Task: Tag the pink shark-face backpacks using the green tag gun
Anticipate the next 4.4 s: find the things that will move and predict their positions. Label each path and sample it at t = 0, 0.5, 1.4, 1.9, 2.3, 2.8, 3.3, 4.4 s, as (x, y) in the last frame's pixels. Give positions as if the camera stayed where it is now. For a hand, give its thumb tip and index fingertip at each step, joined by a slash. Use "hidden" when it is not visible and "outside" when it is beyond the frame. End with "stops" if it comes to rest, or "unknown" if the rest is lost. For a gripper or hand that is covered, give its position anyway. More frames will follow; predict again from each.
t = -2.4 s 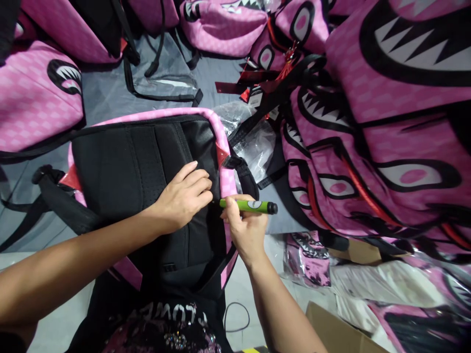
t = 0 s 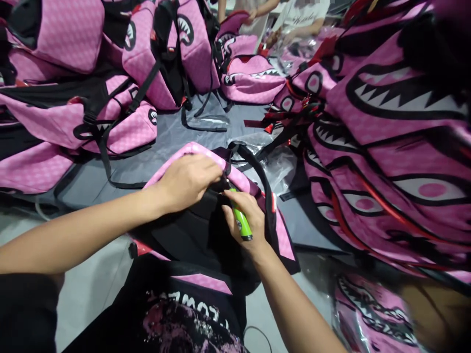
pink shark-face backpack with black back panel: (210, 224) (214, 217) (210, 212) (210, 209) (206, 204) (207, 203) (206, 203) (204, 200)
green pen-shaped tag gun: (241, 218) (239, 226) (246, 195) (240, 198) (236, 195) (236, 195) (232, 193) (235, 195)
left hand: (213, 181)/(218, 178) (214, 190)/(245, 150) (217, 178)/(245, 155) (219, 174)/(241, 154) (221, 173)/(242, 153) (222, 171)/(244, 153) (219, 168)/(238, 153) (219, 168)/(238, 152)
right hand: (224, 204)/(222, 192) (223, 216)/(224, 202) (232, 189)/(226, 193) (227, 202)/(224, 191) (226, 198)/(223, 191) (228, 195)/(219, 192) (225, 193)/(217, 190) (227, 189)/(225, 192)

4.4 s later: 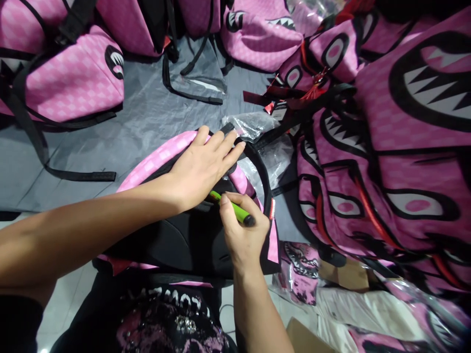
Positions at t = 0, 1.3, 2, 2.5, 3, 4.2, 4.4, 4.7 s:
pink shark-face backpack with black back panel: (191, 214) (190, 214) (190, 214) (192, 216) (192, 215) (206, 245) (208, 242) (207, 235)
green pen-shaped tag gun: (234, 209) (234, 207) (231, 206) (234, 208) (232, 205) (205, 219) (207, 214) (199, 205)
left hand: (215, 166)/(243, 144) (214, 167)/(243, 144) (212, 165)/(241, 144) (218, 168)/(244, 143) (215, 169)/(249, 143) (170, 177)/(210, 131) (170, 173)/(209, 133) (165, 168)/(208, 131)
right hand: (224, 198)/(220, 200) (223, 199)/(220, 198) (222, 201)/(219, 198) (223, 200)/(220, 198) (222, 200)/(219, 198) (196, 215)/(192, 206) (199, 214)/(195, 207) (191, 203)/(188, 196)

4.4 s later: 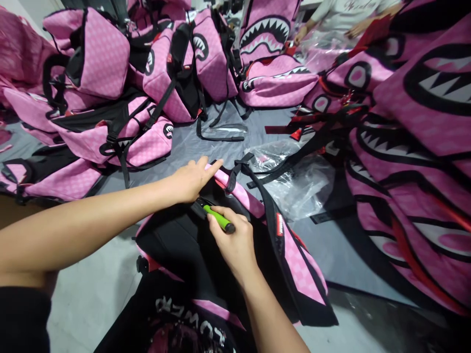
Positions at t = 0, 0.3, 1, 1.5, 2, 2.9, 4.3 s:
pink shark-face backpack with black back panel: (224, 250) (223, 243) (223, 240) (222, 235) (222, 230) (220, 230) (217, 227)
green pen-shaped tag gun: (219, 219) (213, 212) (211, 210) (215, 209) stops
left hand: (194, 190)/(220, 162) (191, 187)/(220, 161) (188, 185)/(211, 158) stops
right hand: (212, 217)/(209, 212) (207, 209)/(204, 204) (201, 206)/(196, 197) (204, 210)/(203, 201) (203, 206)/(198, 196) stops

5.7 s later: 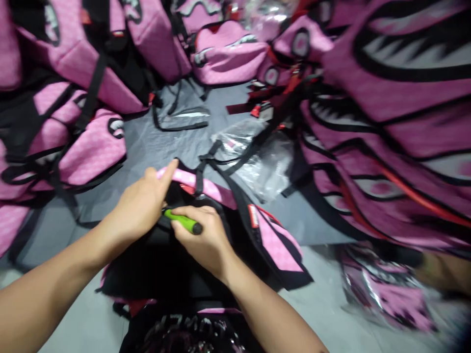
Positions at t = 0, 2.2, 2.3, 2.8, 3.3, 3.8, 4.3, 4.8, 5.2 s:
pink shark-face backpack with black back panel: (199, 247) (210, 234) (208, 241) (204, 262) (186, 287) (192, 265) (186, 263) (188, 257) (192, 268)
green pen-shaped tag gun: (184, 222) hidden hidden (312, 214) (238, 240) (196, 217) (187, 213) (257, 201) (216, 229)
left hand: (160, 196)/(176, 164) (162, 193)/(172, 166) (161, 194)/(174, 165) (162, 200)/(177, 164) (188, 239)/(186, 243) (157, 220)/(144, 195) (158, 221)/(145, 197) (149, 216)/(139, 200) (165, 227)/(169, 218)
right hand: (179, 223)/(173, 217) (250, 181)/(250, 181) (266, 188)/(264, 189) (273, 208)/(270, 207) (203, 234)/(203, 237) (201, 215)/(189, 216) (184, 210)/(172, 204) (216, 215)/(213, 218) (216, 226)/(198, 222)

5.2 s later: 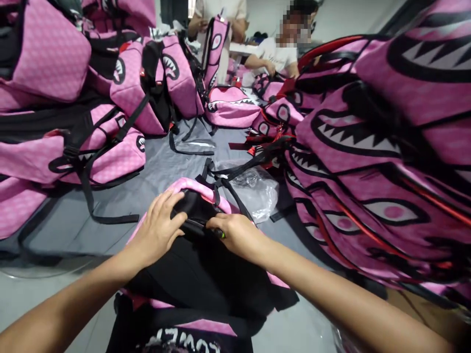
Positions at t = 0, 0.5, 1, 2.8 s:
pink shark-face backpack with black back panel: (199, 263) (198, 250) (196, 248) hidden
green pen-shaped tag gun: (220, 233) (199, 225) (202, 223) hidden
right hand: (221, 231)/(206, 226) (202, 221)/(197, 223) (199, 224)/(197, 222) unknown

